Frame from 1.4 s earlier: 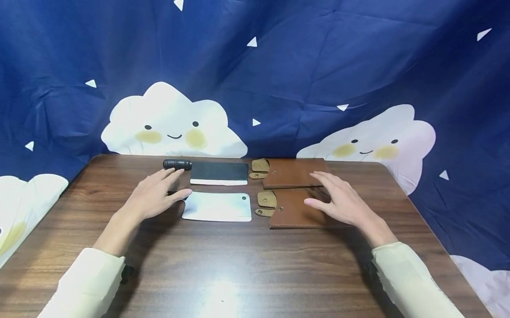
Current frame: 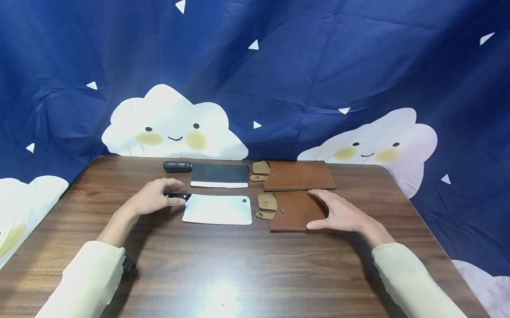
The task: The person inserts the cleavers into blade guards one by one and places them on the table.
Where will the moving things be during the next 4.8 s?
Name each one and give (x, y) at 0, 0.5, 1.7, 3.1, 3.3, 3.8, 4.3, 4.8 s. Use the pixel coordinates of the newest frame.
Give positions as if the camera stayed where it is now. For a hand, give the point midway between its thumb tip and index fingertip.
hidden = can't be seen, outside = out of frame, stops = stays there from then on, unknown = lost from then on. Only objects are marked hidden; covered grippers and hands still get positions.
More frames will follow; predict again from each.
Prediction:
silver cleaver with riveted black handle: (204, 208) (204, 208) (207, 204) (222, 187) (223, 187) (228, 183) stops
curved brown leather blade guard: (306, 211) (306, 211) (305, 210) (300, 197) (298, 196) (296, 191) (292, 190) (287, 189)
left hand: (191, 193) (186, 196) (186, 194) (196, 178) (198, 176) (197, 172) (202, 169) (200, 169)
right hand: (313, 207) (311, 212) (311, 212) (307, 198) (306, 198) (304, 193) (301, 192) (296, 192)

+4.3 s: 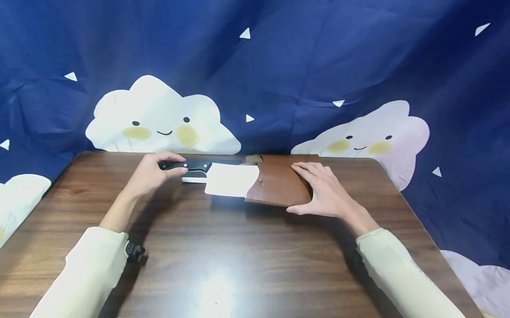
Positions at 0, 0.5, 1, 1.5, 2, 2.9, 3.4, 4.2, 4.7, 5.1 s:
silver cleaver with riveted black handle: (226, 178) (224, 179) (227, 180) (228, 180) (230, 181) (233, 178) (231, 177) (232, 188) (231, 197) (230, 198)
curved brown leather blade guard: (286, 185) (281, 185) (280, 185) (277, 185) (275, 185) (268, 184) (267, 184) (266, 194) (263, 201) (262, 205)
left hand: (192, 165) (191, 165) (195, 166) (199, 166) (203, 166) (212, 168) (213, 167) (213, 177) (213, 188) (213, 189)
right hand: (295, 188) (290, 187) (289, 186) (287, 186) (284, 185) (279, 184) (277, 184) (274, 193) (271, 201) (269, 205)

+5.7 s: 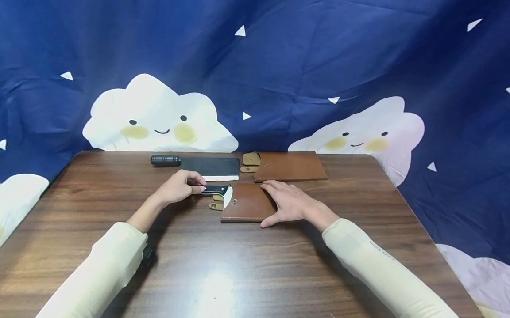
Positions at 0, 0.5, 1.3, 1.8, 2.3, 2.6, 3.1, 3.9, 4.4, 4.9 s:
left hand: (210, 187) (212, 185) (204, 167) (200, 159) (196, 157) (193, 157) (187, 155) (185, 159) stops
right hand: (267, 203) (268, 196) (280, 172) (285, 165) (290, 166) (290, 167) (289, 166) (294, 165) stops

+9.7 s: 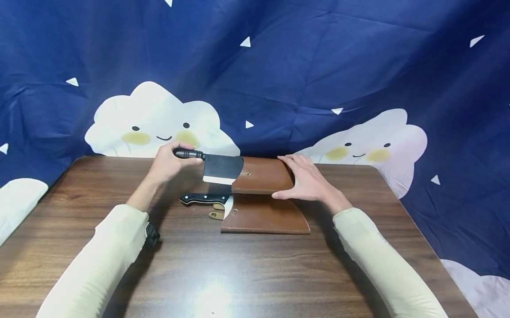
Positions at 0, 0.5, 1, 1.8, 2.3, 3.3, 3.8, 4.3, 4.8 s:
rectangular brown leather blade guard: (270, 176) (266, 176) (266, 175) (259, 173) (258, 174) (257, 176) (249, 176) stops
left hand: (203, 155) (205, 157) (206, 156) (208, 155) (211, 157) (211, 158) (216, 159) (220, 159) (222, 159)
right hand: (281, 175) (278, 176) (277, 175) (272, 174) (271, 175) (268, 176) (261, 177) stops

